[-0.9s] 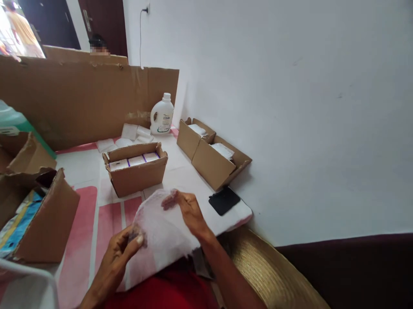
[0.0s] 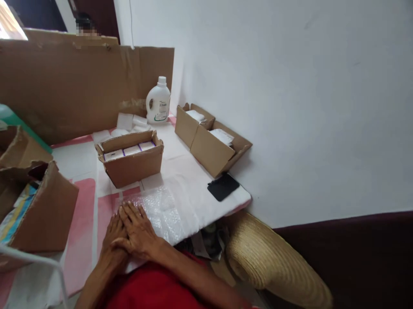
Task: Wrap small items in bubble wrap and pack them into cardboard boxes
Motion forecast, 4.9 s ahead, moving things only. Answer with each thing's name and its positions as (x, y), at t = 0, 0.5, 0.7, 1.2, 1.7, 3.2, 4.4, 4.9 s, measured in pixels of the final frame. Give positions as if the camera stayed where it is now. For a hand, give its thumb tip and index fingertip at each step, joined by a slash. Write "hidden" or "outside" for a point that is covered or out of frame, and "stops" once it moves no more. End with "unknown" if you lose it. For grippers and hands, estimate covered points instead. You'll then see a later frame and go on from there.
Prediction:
bubble wrap sheet: (152, 219) (145, 222) (147, 231) (147, 231) (149, 220) (146, 216) (151, 216) (150, 216)
left hand: (133, 233)/(133, 213) (136, 264)/(132, 226) (119, 268)/(130, 241) (116, 253)/(121, 243) (123, 237)/(120, 239) (126, 244)/(133, 239) (147, 230)/(144, 225) (141, 241)/(149, 231)
right hand: (107, 248)/(118, 210) (171, 248)/(167, 208) (181, 241)/(170, 218) (179, 224)/(175, 223) (177, 217)/(179, 221) (171, 233)/(170, 216) (167, 233)/(166, 236) (157, 246)/(159, 227)

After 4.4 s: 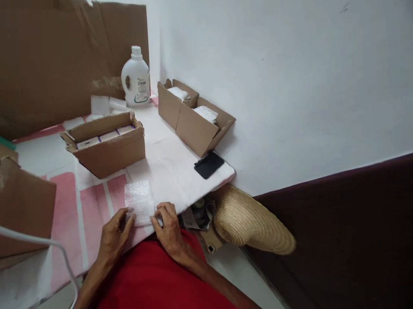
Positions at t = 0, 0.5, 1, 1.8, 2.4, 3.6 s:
bubble wrap sheet: (139, 203) (137, 203) (137, 198) (139, 201) (110, 124) (184, 124)
left hand: (134, 218)/(132, 213) (130, 228)/(136, 218) (127, 194)/(127, 189) (137, 209)/(139, 193) (93, 165)/(79, 144) (95, 172)/(82, 165)
right hand: (155, 217)/(154, 219) (146, 230)/(146, 213) (151, 192)/(150, 195) (142, 209)/(136, 190) (113, 124)/(111, 127) (137, 148)/(139, 143)

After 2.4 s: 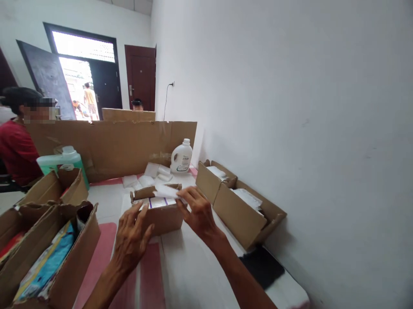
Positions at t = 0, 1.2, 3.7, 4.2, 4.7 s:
bubble wrap sheet: (167, 191) (228, 207) stops
cardboard box of white and purple tissue packs: (158, 211) (153, 208) (232, 221) stops
cardboard box of blue snack bags: (52, 259) (52, 259) hidden (139, 207) (144, 207)
bubble wrap sheet: hidden hidden hidden (152, 177) (162, 171)
left hand: (149, 225)/(148, 205) (142, 229)/(131, 217) unknown
right hand: (177, 197)/(174, 199) (181, 217)/(180, 210) (162, 224)/(157, 222) (151, 185)/(149, 177) (173, 166)/(169, 171)

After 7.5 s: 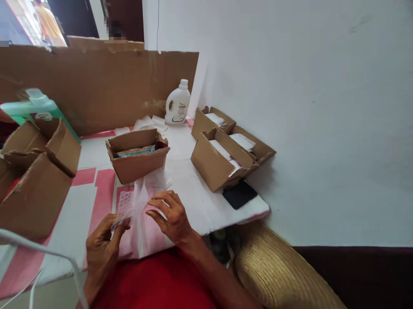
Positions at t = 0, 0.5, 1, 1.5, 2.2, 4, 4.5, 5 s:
bubble wrap sheet: (139, 204) (131, 217) (128, 217) (136, 202) (173, 214) (144, 213) (138, 224) (141, 229)
left hand: (128, 222)/(127, 226) (122, 237)/(122, 239) (111, 229)/(110, 230) (119, 222)/(103, 217) (152, 235)/(152, 244) (121, 245)/(119, 222) (122, 255)/(115, 226) (92, 261)/(106, 242)
right hand: (148, 211)/(147, 205) (141, 218)/(142, 196) (131, 234)/(131, 220) (138, 209)/(153, 210) (169, 173)/(179, 176) (104, 247)/(111, 214) (177, 239)/(178, 201) (193, 229)/(184, 218)

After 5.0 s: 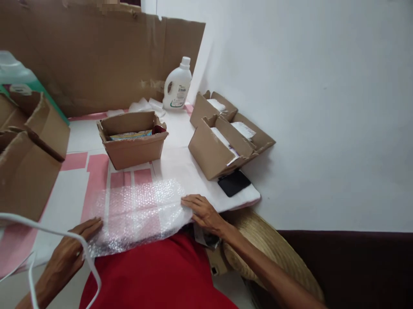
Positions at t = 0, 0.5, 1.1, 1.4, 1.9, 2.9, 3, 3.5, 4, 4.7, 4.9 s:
bubble wrap sheet: (137, 215) (137, 200) (135, 200) (135, 199) (134, 199) (143, 198) (143, 199) (145, 198) (160, 192) stops
left hand: (86, 245)/(101, 227) (95, 218)/(93, 216) (97, 216)/(90, 207) (127, 221)/(130, 205) (137, 227)/(143, 210) (126, 226)/(123, 209) (107, 225)/(100, 214) (103, 218)/(97, 226) (158, 201)/(154, 204) stops
right hand: (188, 214)/(180, 204) (186, 197)/(185, 201) (182, 193)/(187, 200) (181, 192)/(187, 199) (160, 202)/(159, 195) (132, 234)/(132, 208) (132, 236)/(131, 211) (130, 238)/(130, 212) (135, 229)/(129, 216) (138, 224)/(127, 216) (138, 227)/(133, 223)

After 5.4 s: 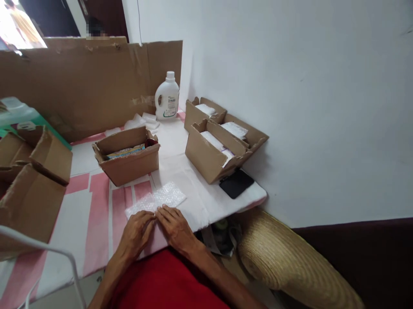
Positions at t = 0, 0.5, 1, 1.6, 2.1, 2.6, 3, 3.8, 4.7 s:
cardboard box of blue snack bags: (128, 157) (128, 157) (128, 157) (128, 157) (128, 157) (128, 157) (128, 157) (128, 157) (122, 165)
bubble wrap sheet: (156, 203) (154, 209) (165, 200) (168, 204) (164, 208) (165, 211) (162, 201) (124, 160) (120, 160)
left hand: (150, 221)/(155, 218) (141, 217)/(130, 212) (161, 216)/(162, 208) (170, 224)/(173, 206) (151, 211)/(163, 206) (163, 224)/(165, 205) (154, 210)/(160, 210) (117, 174)/(115, 163) unknown
right hand: (164, 224)/(154, 213) (157, 236)/(157, 218) (175, 213)/(173, 219) (178, 207)/(176, 202) (173, 218)/(172, 212) (167, 223)/(166, 205) (172, 208)/(167, 209) (130, 161)/(131, 161) (147, 160)/(147, 155)

